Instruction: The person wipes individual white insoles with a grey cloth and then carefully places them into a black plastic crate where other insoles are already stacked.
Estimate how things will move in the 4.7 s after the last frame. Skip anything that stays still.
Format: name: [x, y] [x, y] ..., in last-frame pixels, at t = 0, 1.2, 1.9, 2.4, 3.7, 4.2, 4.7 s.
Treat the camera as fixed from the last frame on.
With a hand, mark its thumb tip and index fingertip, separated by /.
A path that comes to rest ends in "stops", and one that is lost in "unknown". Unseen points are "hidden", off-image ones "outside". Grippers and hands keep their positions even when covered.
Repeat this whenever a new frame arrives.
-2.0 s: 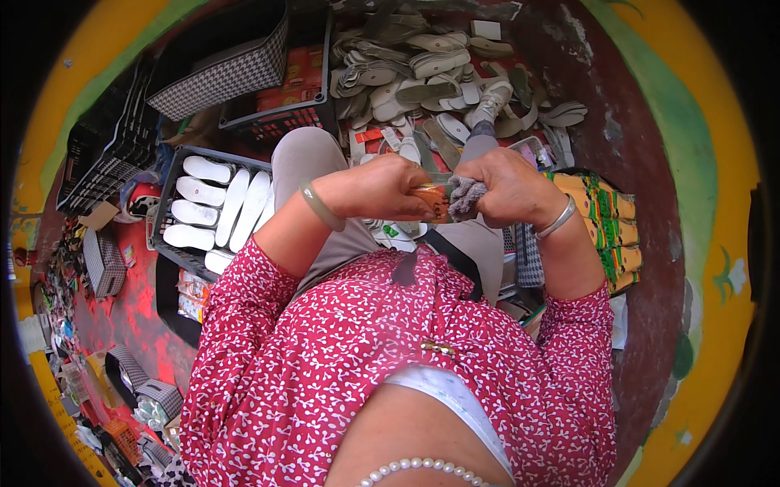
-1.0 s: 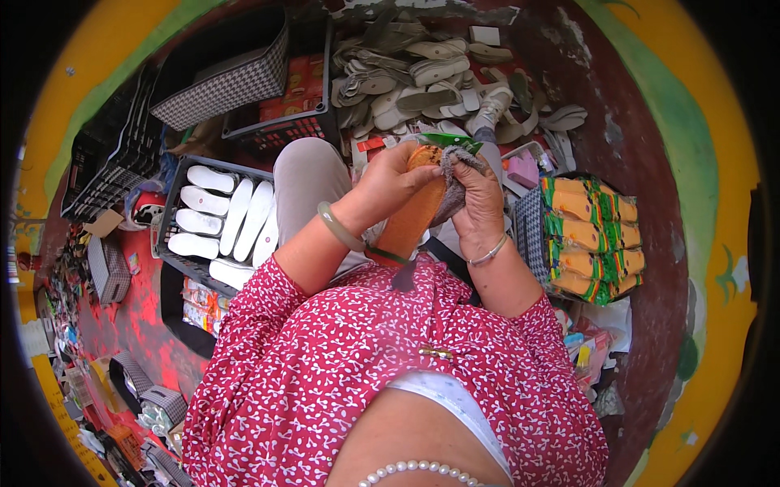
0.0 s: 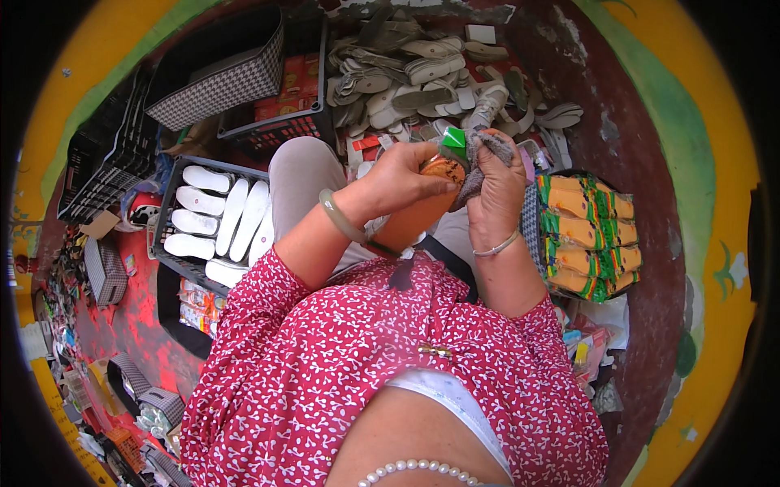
orange insoles in green plastic packet: [420, 207] [415, 165] [412, 190] [420, 189] [399, 164] [408, 195] [392, 167]
grey cloth: [479, 164] [445, 168] [444, 182] [453, 172] [476, 145] [447, 157] [482, 152]
left hand: [450, 187]/[452, 169] [441, 200]/[455, 180] [430, 159]/[432, 115] [435, 171]/[428, 119] [407, 159]/[416, 122] [415, 203]/[440, 157] [394, 159]/[416, 117]
right hand: [479, 140]/[489, 130] [446, 122]/[440, 134] [443, 141]/[438, 132] [459, 133]/[459, 127] [479, 149]/[485, 114] [450, 113]/[440, 120] [500, 125]/[493, 113]

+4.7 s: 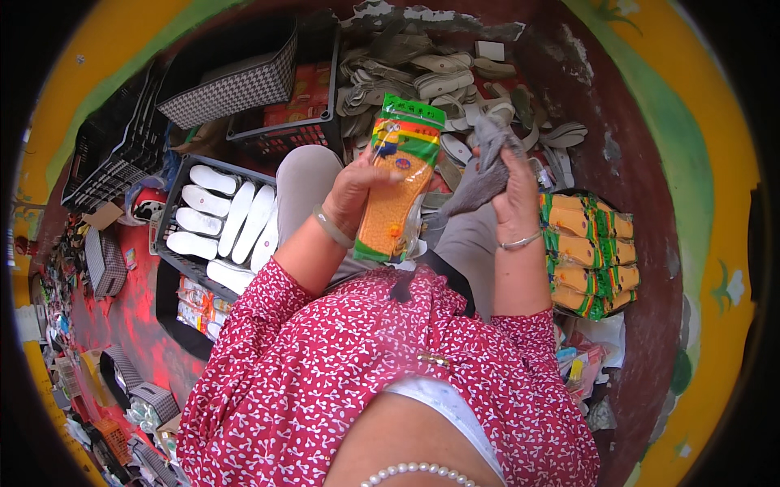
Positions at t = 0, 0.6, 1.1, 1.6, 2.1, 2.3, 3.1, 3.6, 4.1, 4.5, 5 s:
orange insoles in green plastic packet: [397, 180] [388, 144] [410, 194] [401, 185] [413, 203] [417, 203] [413, 212] [417, 196] [381, 145] [405, 142] [404, 142]
grey cloth: [485, 168] [375, 168] [413, 143] [468, 167] [456, 187] [458, 185] [463, 160] [474, 155] [469, 191] [435, 187] [431, 188]
left hand: [400, 173]/[422, 133] [363, 120]/[400, 119] [391, 138]/[426, 135] [391, 152]/[417, 136] [422, 174]/[433, 155] [428, 178]/[438, 158] [437, 182]/[448, 161] [431, 180]/[448, 182] [363, 125]/[384, 119] [397, 135]/[409, 121] [391, 134]/[400, 123]
right hand: [503, 142]/[497, 131] [383, 208]/[373, 171] [417, 166]/[411, 136] [504, 135]/[472, 121] [452, 148]/[457, 136] [458, 148]/[463, 140] [449, 156]/[446, 138] [468, 118]/[467, 114] [517, 144]/[473, 141] [441, 182]/[426, 154] [421, 178]/[426, 170]

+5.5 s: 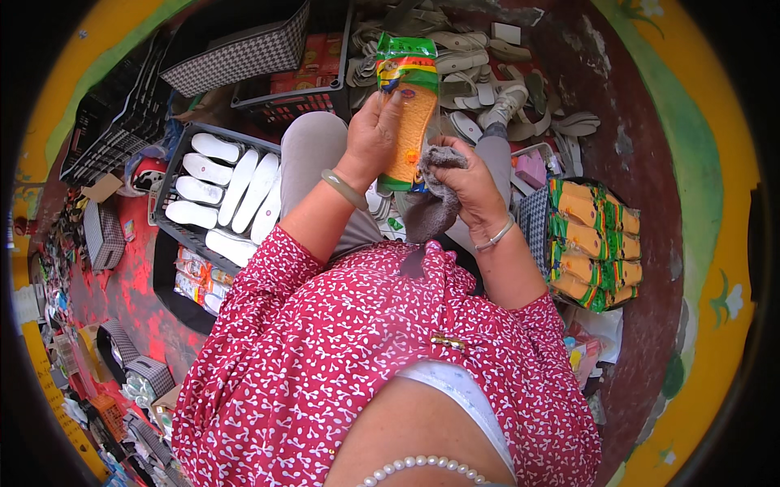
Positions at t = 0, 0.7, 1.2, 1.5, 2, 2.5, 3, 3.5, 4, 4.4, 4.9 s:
orange insoles in green plastic packet: [408, 116] [364, 85] [408, 95] [412, 102] [364, 93] [409, 107] [456, 181] [412, 159] [431, 163] [442, 173] [445, 191]
grey cloth: [435, 192] [463, 179] [437, 174] [445, 175] [464, 168] [440, 192] [465, 156] [547, 167] [476, 147] [459, 201] [474, 129]
left hand: [399, 97]/[412, 100] [344, 66]/[357, 63] [397, 90]/[405, 84] [401, 96]/[410, 89] [346, 81]/[355, 75] [401, 106]/[405, 95] [451, 184]/[461, 126] [417, 127]/[424, 118] [434, 133]/[445, 117] [462, 158]/[466, 148] [459, 158]/[462, 144]
right hand: [432, 167]/[429, 145] [491, 155]/[466, 140] [442, 148]/[444, 132] [454, 149]/[456, 134] [507, 142]/[474, 133] [466, 138]/[461, 135] [463, 147]/[461, 141] [584, 139]/[566, 131] [510, 137]/[488, 104] [492, 133]/[499, 129] [496, 133]/[482, 112]

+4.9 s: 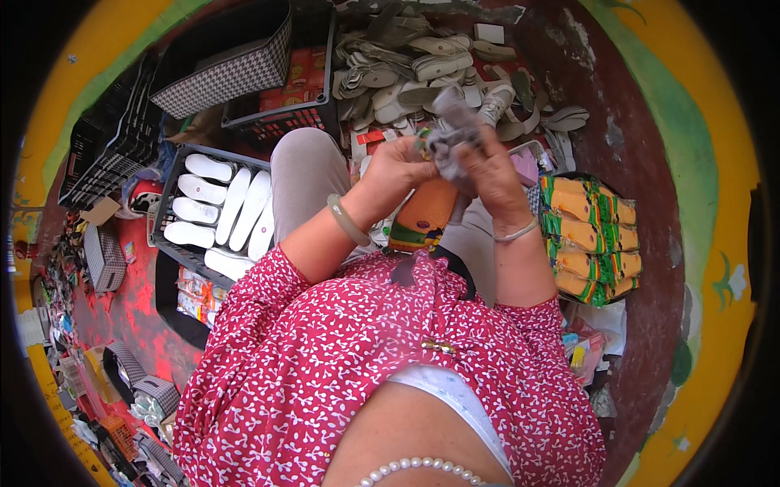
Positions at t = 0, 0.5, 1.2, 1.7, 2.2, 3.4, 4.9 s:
orange insoles in green plastic packet: [430, 198] [427, 189] [419, 175] [414, 144] [394, 126] [380, 134] [353, 96]
grey cloth: [455, 134] [482, 149] [446, 147] [435, 151] [419, 187] [425, 209] [435, 190]
left hand: [441, 164]/[444, 151] [429, 159]/[438, 149] [414, 133]/[423, 123] [413, 129]/[426, 130] [386, 108]/[401, 108] [361, 111]/[376, 105] [326, 92]/[356, 72]
right hand: [475, 136]/[461, 117] [508, 117]/[490, 121] [452, 124]/[445, 115] [435, 127]/[426, 126] [407, 178]/[397, 169] [413, 203]/[401, 199] [448, 169]/[449, 148]

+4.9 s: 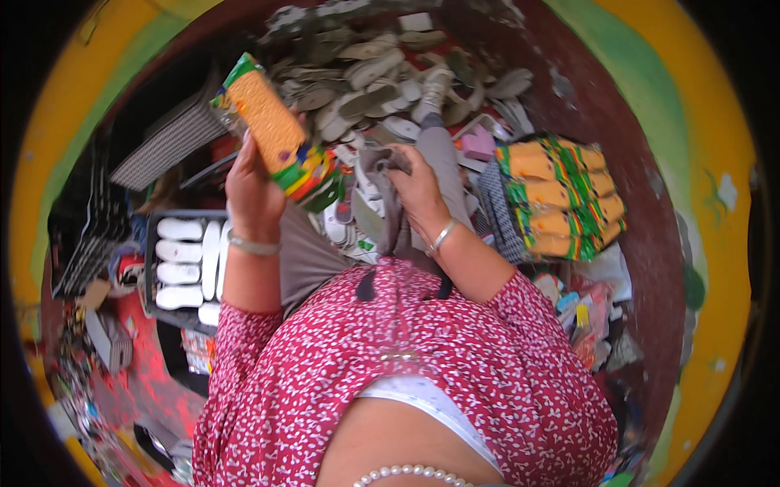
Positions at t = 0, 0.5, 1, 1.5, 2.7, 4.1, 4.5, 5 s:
orange insoles in green plastic packet: [275, 131] [388, 173] [598, 204] [555, 223] hidden hidden hidden hidden
grey cloth: [381, 195] [381, 191] [380, 187] [379, 199] [253, 179] [207, 193] [208, 129] [182, 178]
left hand: [249, 136]/[273, 108] [367, 160]/[386, 159] [370, 146]/[397, 164] [364, 160]/[385, 173] [183, 156]/[190, 115] [203, 264]/[199, 236] [95, 281]/[98, 264] [107, 320]/[109, 305]
right hand: [388, 171]/[384, 151] [424, 145]/[407, 144] [599, 219]/[605, 210] [547, 239]/[549, 225] [261, 162]/[252, 149] [187, 166]/[178, 170] [194, 88]/[182, 106] [162, 176]/[159, 169]

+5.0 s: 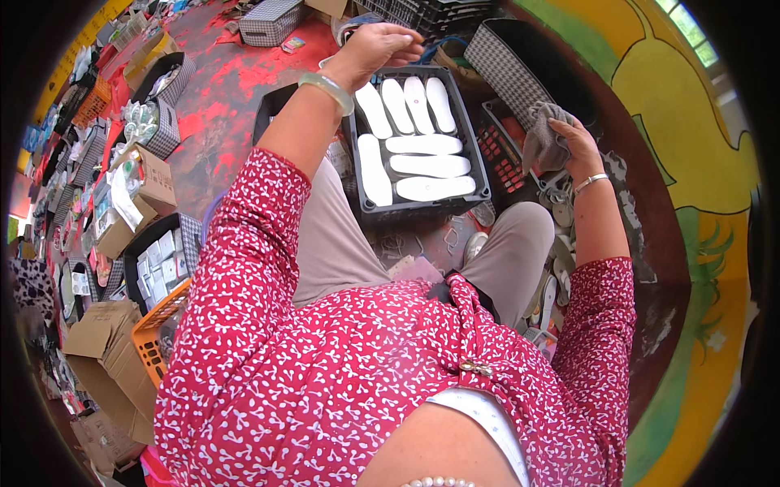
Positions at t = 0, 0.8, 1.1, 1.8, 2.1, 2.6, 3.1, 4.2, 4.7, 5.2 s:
grey cloth: [546, 138] [468, 133] [452, 93] [476, 155] [476, 147] [434, 67] [375, 77] [362, 103] [356, 88] [358, 92]
left hand: [410, 36]/[420, 40] [352, 126]/[341, 123] [355, 126]/[343, 124] [355, 125]/[348, 125] [355, 125]/[347, 125] [358, 123]/[348, 123] [360, 122]/[349, 124] [361, 118]/[351, 122] stops
right hand: [550, 119]/[550, 111] [465, 140]/[463, 139] [452, 97]/[451, 96] [476, 164]/[478, 166] [478, 152]/[478, 151] [438, 73]/[441, 68] [378, 81]/[376, 77] [360, 105]/[354, 121] [355, 92]/[354, 93] [358, 104]/[356, 100]

